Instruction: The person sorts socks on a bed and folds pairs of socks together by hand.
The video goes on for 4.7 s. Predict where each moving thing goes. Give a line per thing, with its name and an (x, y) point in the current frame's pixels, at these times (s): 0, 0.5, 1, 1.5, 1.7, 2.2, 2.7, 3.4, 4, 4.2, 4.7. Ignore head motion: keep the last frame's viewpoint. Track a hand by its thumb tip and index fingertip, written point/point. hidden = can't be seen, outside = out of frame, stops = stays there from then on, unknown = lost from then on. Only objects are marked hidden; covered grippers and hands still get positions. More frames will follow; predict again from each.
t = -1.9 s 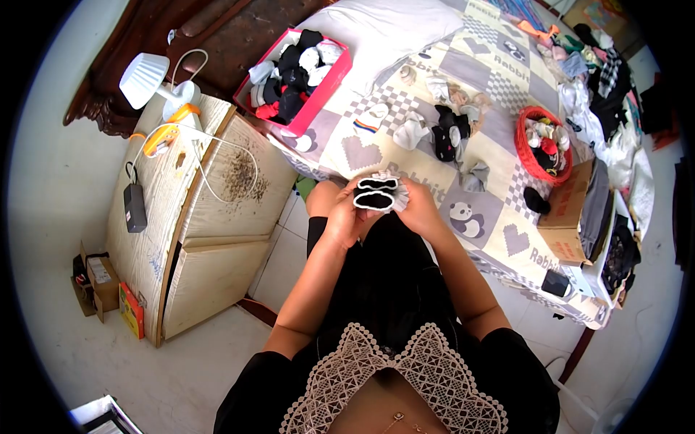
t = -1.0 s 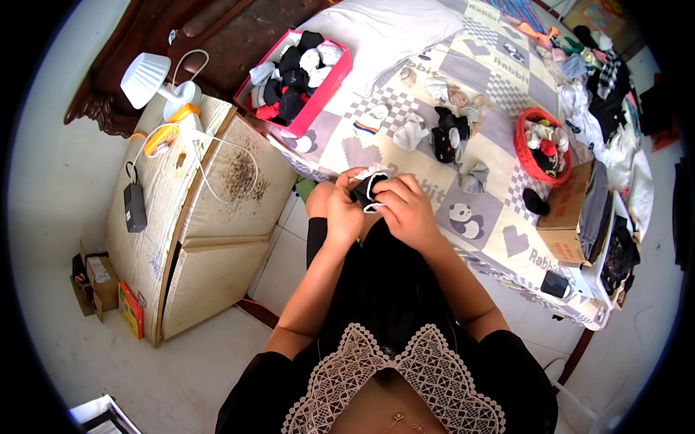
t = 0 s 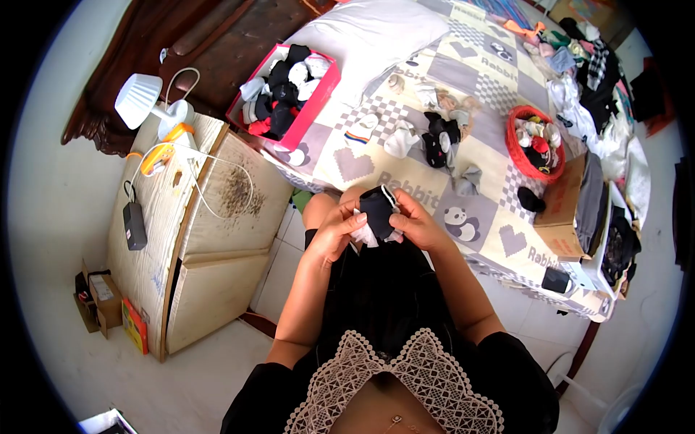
black and grey sock pair: (377, 215) (376, 209) (373, 208) (397, 197) (436, 191) (532, 159) (532, 139) stops
red woven basket: (534, 144) (534, 144) (534, 144) (534, 144) (534, 144) (534, 144) (536, 142) (518, 152) stops
left hand: (364, 213)/(375, 206) (372, 205)/(366, 207) (374, 204)/(367, 197) (404, 213)/(416, 205) (426, 219)/(434, 202) (424, 221)/(429, 211) (418, 214)/(423, 211) (419, 213)/(423, 212) (416, 211)/(421, 210) stops
right hand: (390, 214)/(381, 202) (376, 218)/(381, 201) (387, 215)/(387, 209) (404, 216)/(408, 211) (441, 197)/(444, 196) (531, 165)/(536, 166) (531, 154)/(535, 151) (508, 181)/(512, 176) (457, 130)/(460, 129) (471, 103)/(473, 101) (434, 111)/(440, 107)

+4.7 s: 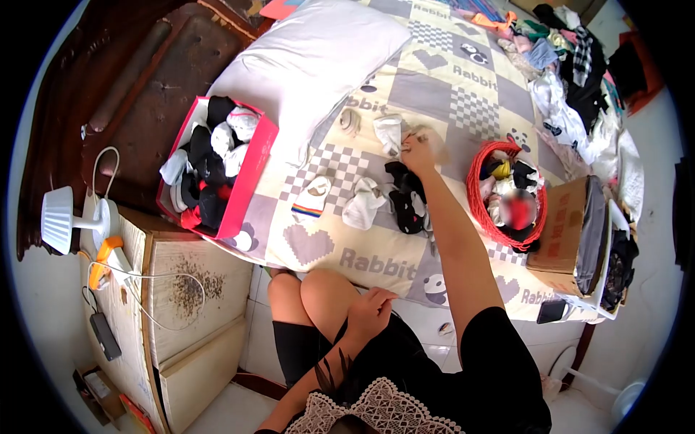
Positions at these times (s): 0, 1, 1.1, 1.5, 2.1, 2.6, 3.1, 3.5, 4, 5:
beige sheer sock pair: (426, 141) (339, 320) (334, 321) (338, 306) (342, 319) (337, 307) (340, 324) (345, 357) (329, 353) (342, 334)
left hand: (388, 300)/(393, 297) (308, 317)/(316, 299) (300, 318)/(305, 301) (285, 313)/(296, 303) (316, 320)/(334, 306) (275, 313)/(280, 301) (326, 340)/(344, 320) (298, 383)/(326, 325) (318, 360)/(303, 340) (357, 365)/(346, 333)
right hand: (402, 151)/(408, 143) (350, 326)/(341, 323) (355, 326)/(345, 324) (389, 300)/(377, 296) (348, 324)/(343, 315) (388, 301)/(390, 297) (346, 323)/(341, 316) (360, 360)/(350, 358) (335, 372)/(324, 360) (352, 334)/(346, 332)

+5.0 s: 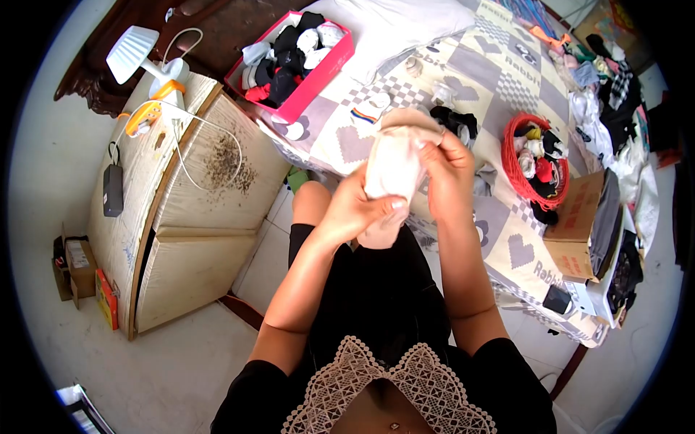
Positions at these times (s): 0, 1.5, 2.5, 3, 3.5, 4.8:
beige sheer sock pair: (393, 174) (371, 199) stops
left hand: (405, 199)/(399, 169) (378, 239)/(380, 233) (374, 237)/(367, 237) (378, 240)/(379, 228) (370, 230)/(366, 226) (373, 222)/(371, 214)
right hand: (416, 141)/(410, 140) (398, 248)/(399, 228) (391, 233)/(396, 227) (389, 231)/(392, 225) (385, 230)/(387, 226) (385, 223)/(387, 212)

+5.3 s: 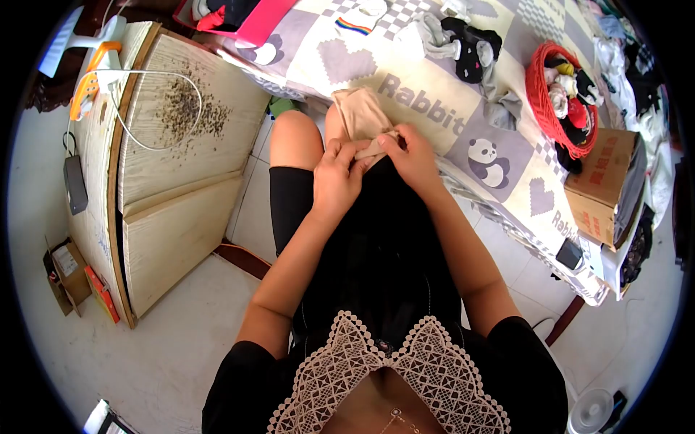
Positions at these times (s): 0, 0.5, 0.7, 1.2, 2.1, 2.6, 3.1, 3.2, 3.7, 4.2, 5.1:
beige sheer sock pair: (366, 124) (365, 127) (359, 120) (362, 132) (364, 132) (359, 145) (366, 146) (368, 144) (371, 164) (428, 175) (549, 72)
left hand: (370, 157)/(364, 146) (358, 148)/(348, 145) (367, 150)/(361, 133) (357, 144)/(346, 141) (352, 146)/(351, 143) (354, 151)/(341, 142) (360, 152)/(353, 138) (361, 153)/(353, 135) (359, 159)/(353, 147) (410, 163)/(407, 141) (445, 103)/(445, 101)
right hand: (381, 141)/(390, 135) (376, 147)/(382, 143) (371, 133)/(376, 131) (377, 143)/(387, 141) (377, 138)/(384, 125) (381, 151)/(383, 140) (376, 141)/(395, 145) (377, 140)/(395, 146) (381, 180)/(394, 189) (440, 194)/(448, 193) (527, 74)/(541, 68)

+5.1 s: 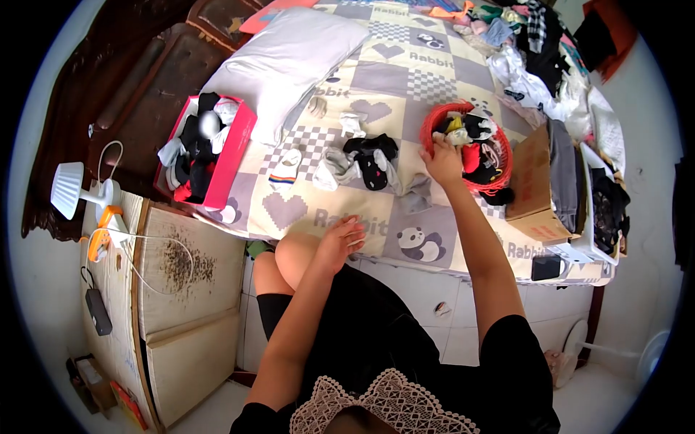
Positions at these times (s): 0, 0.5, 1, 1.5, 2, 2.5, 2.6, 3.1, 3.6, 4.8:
beige sheer sock pair: (440, 139) (459, 139) stops
light grey sock: (384, 165) (384, 159) (356, 232) (347, 218) (350, 241) (338, 247) (336, 251) (310, 279) (287, 289) (291, 299)
light grey sock: (342, 165) (342, 165) (342, 165) (342, 165) (353, 184) (355, 212) (350, 216) (328, 258) (304, 260) (317, 262)
left hand: (352, 222)/(357, 218) (345, 219)/(352, 215) (334, 217)/(341, 214) (319, 214)/(329, 207) (329, 222)/(338, 212) (311, 220)/(326, 225) (305, 223)/(321, 228) (294, 255)/(311, 258) (246, 265)/(260, 266) (315, 303)/(313, 298)
right hand: (421, 154)/(432, 140) (382, 159)/(389, 161) (358, 225)/(358, 224) (359, 187)/(363, 177) (362, 187)/(365, 182) (388, 191)/(388, 187) (390, 194)/(391, 192) (348, 223)/(341, 214) (341, 248)/(339, 239) (312, 230)/(312, 229)

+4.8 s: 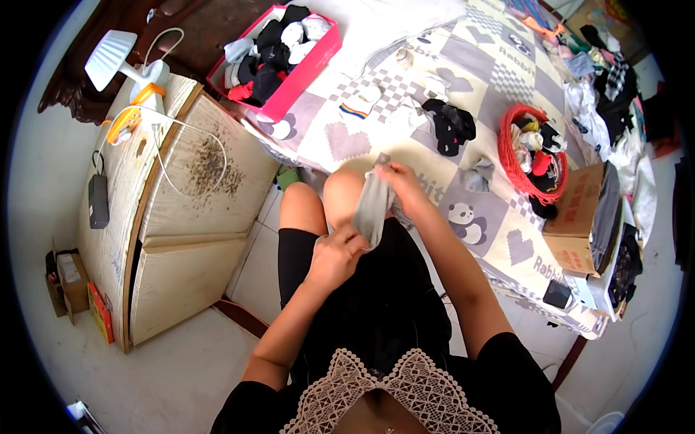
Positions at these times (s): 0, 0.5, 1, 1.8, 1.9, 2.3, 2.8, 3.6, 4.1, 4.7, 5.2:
light grey sock: (335, 234) (356, 218) (358, 203) (362, 222) (374, 215) (374, 210) (349, 230) (382, 219) (404, 199) (365, 208) (359, 212)
light grey sock: (372, 204) hidden hidden (363, 189) (363, 189) (363, 189) (363, 189) (363, 189) (363, 189) (378, 166) (371, 177)
left hand: (360, 246)/(361, 240) (366, 262)/(363, 256) (359, 246)/(353, 244) (332, 231)/(322, 205) (335, 233)/(330, 214) (327, 221)/(320, 217) (316, 216)/(308, 214) (362, 231)/(366, 234) (338, 223)/(344, 245) (355, 247)/(356, 257) (356, 234)/(338, 227)
right hand: (376, 170)/(374, 170) (364, 168)/(367, 169) (368, 173)/(373, 171) (391, 221)/(392, 212) (407, 209)/(405, 200) (423, 193)/(417, 191) (389, 236)/(379, 212) (426, 187)/(412, 171) (474, 150)/(469, 154) (377, 170)/(378, 170) (359, 182)/(358, 171)

